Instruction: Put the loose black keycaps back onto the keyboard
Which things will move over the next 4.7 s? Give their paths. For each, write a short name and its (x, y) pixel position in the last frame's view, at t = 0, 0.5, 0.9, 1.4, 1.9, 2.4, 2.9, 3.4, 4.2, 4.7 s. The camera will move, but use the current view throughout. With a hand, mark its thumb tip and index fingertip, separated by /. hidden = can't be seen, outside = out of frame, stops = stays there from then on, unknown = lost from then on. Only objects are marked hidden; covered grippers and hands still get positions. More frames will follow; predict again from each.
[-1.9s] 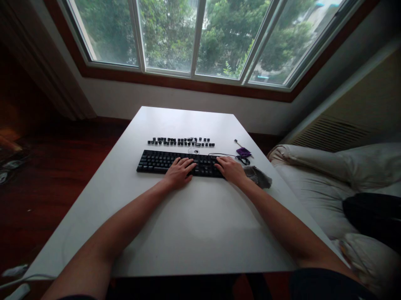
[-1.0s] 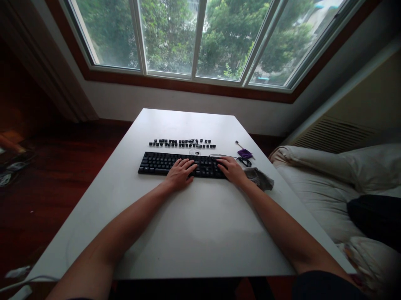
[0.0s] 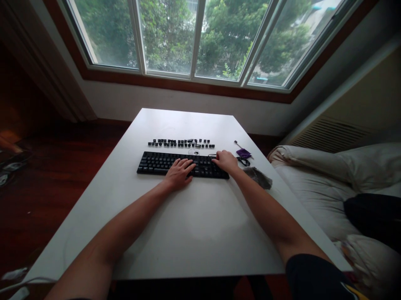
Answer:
black keycap: (213, 147) (213, 147) (213, 147) (213, 147) (213, 147) (215, 145) (213, 154) (213, 158) hidden hidden
right hand: (213, 159)/(218, 160) (215, 160)/(217, 160) (216, 160)/(217, 160) (216, 160)/(217, 160) (216, 153)/(217, 154) (214, 147)/(214, 145) (214, 157)/(213, 157) (215, 161)/(213, 160) (210, 168)/(211, 157) (213, 149)/(213, 146)

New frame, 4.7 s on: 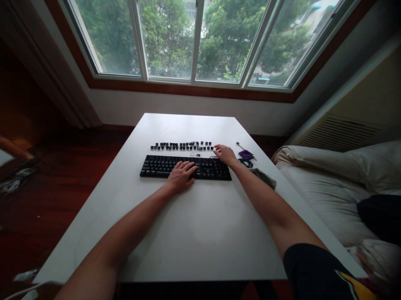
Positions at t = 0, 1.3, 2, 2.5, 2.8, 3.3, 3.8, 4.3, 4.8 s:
black keycap: (213, 148) (211, 160) (211, 161) (211, 161) (210, 160) (210, 161) (210, 161) hidden hidden
right hand: (215, 151)/(214, 148) (211, 161)/(210, 161) (211, 162)/(209, 161) (212, 161)/(210, 161) (211, 162)/(210, 161) (211, 163)/(209, 161) (211, 161)/(210, 161) (210, 161)/(210, 160) (208, 161)/(210, 159)

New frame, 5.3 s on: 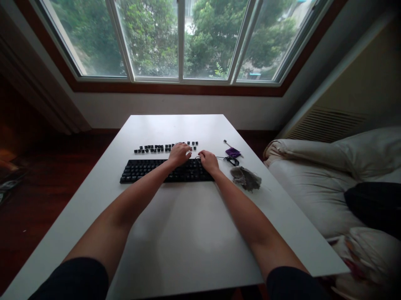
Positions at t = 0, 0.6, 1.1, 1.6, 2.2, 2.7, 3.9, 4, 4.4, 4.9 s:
black keycap: (195, 148) (195, 147) (189, 151) (191, 160) (191, 160) hidden hidden hidden hidden hidden
black keycap: (190, 149) (190, 149) (190, 149) (190, 149) (190, 149) (190, 149) (192, 147) (190, 147) (188, 156) (189, 160)
left hand: (191, 153)/(192, 151) (196, 149)/(197, 148) (190, 153)/(191, 151) (192, 163)/(192, 162) (191, 163)/(191, 162) (192, 162)/(189, 156) (193, 149)/(195, 148) (190, 149)/(193, 147) (187, 160)/(189, 159) (187, 162)/(191, 161)

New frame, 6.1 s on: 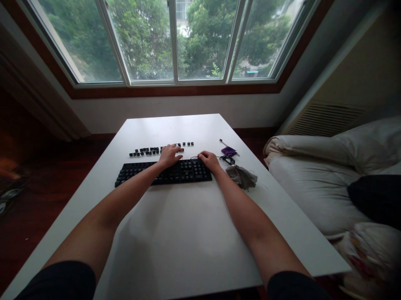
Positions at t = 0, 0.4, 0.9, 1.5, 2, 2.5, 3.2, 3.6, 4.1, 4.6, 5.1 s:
black keycap: (182, 150) (183, 150) (178, 153) (175, 161) (176, 161) hidden hidden hidden hidden hidden hidden
black keycap: (177, 151) (177, 151) (177, 151) (177, 151) (177, 151) (177, 151) (176, 150) (176, 149) (169, 159) (169, 163) (170, 163)
left hand: (182, 156)/(182, 152) (183, 152)/(185, 150) (177, 154)/(180, 152) (174, 164)/(177, 162) (177, 164)/(177, 164) (178, 163)/(174, 160) (177, 152)/(178, 150) (178, 150)/(178, 149) (169, 161)/(170, 160) (169, 165)/(171, 164) (170, 165)/(170, 164)

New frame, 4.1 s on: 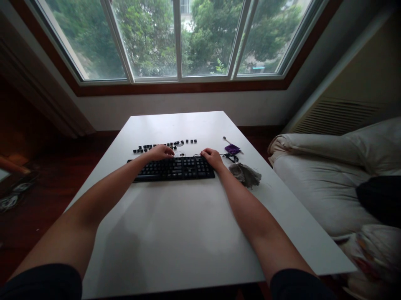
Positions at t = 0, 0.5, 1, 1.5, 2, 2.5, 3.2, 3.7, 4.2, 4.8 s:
black keycap: (175, 148) (175, 148) (175, 148) (175, 148) (175, 148) (175, 148) (176, 147) (172, 148) (169, 159) (168, 159)
left hand: (172, 158)/(173, 157) (172, 161)/(174, 161) (173, 162)/(173, 160) (172, 162)/(173, 161) (173, 160)/(172, 155) (172, 156)/(173, 152) (175, 149)/(178, 148) (171, 150)/(175, 149) (168, 161)/(171, 160) (169, 159)/(171, 155)

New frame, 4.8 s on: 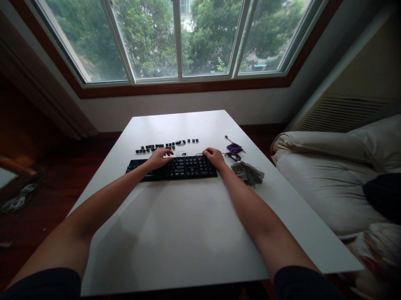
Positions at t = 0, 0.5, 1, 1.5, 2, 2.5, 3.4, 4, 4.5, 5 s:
black keycap: (174, 148) (174, 148) (174, 147) (171, 146) (167, 156) (169, 157) hidden hidden hidden hidden
black keycap: (170, 148) (170, 148) (170, 148) (170, 148) (170, 148) (170, 148) (170, 148) (170, 148) (167, 148) (163, 159)
left hand: (172, 158)/(173, 155) (171, 160)/(170, 155) (174, 149)/(176, 146) (171, 148)/(174, 145) (166, 161)/(171, 157) (167, 162)/(172, 158) (168, 161)/(166, 154) (171, 149)/(171, 147) (168, 149)/(169, 147) (163, 161)/(164, 161)

